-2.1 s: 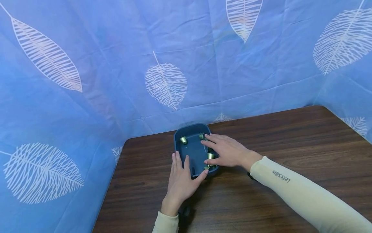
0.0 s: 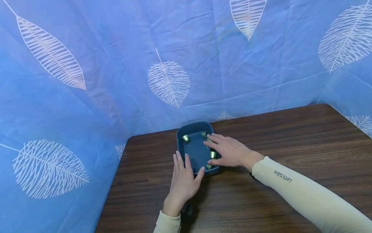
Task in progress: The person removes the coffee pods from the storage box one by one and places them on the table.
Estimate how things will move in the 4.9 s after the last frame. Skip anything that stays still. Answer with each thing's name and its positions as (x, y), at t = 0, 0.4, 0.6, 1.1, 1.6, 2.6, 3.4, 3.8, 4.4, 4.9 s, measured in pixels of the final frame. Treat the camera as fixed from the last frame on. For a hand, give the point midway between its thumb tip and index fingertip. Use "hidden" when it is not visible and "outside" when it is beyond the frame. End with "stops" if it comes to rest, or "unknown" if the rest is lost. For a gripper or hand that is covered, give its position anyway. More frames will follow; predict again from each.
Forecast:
right hand: (210, 152) (210, 152) (210, 153) (211, 156) (211, 156) (212, 159) (213, 160) (213, 156) stops

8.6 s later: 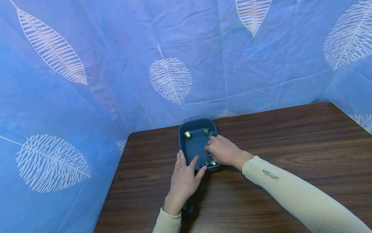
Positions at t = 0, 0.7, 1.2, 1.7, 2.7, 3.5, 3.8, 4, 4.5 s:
green metallic coffee pod: hidden hidden hidden hidden (211, 152) (240, 132) (253, 135) (257, 136) (262, 139)
right hand: (213, 154) (213, 154) (213, 154) (213, 154) (213, 152) (241, 132) (254, 135) (259, 136) (264, 138)

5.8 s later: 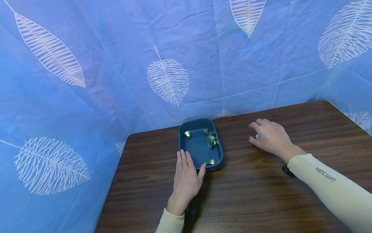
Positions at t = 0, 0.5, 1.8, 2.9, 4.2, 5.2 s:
right hand: (254, 132) (226, 140) (213, 160) (213, 161) (214, 160) (212, 156)

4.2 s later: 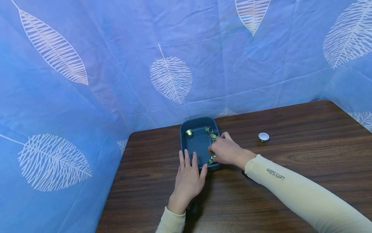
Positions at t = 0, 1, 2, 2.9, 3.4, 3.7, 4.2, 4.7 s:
green metallic coffee pod: (213, 157) (212, 155) (213, 153) (216, 138) (225, 132) (232, 126) (240, 128) (239, 133)
right hand: (216, 159) (214, 155) (216, 153) (220, 137) (228, 131) (235, 125) (241, 127) (241, 135)

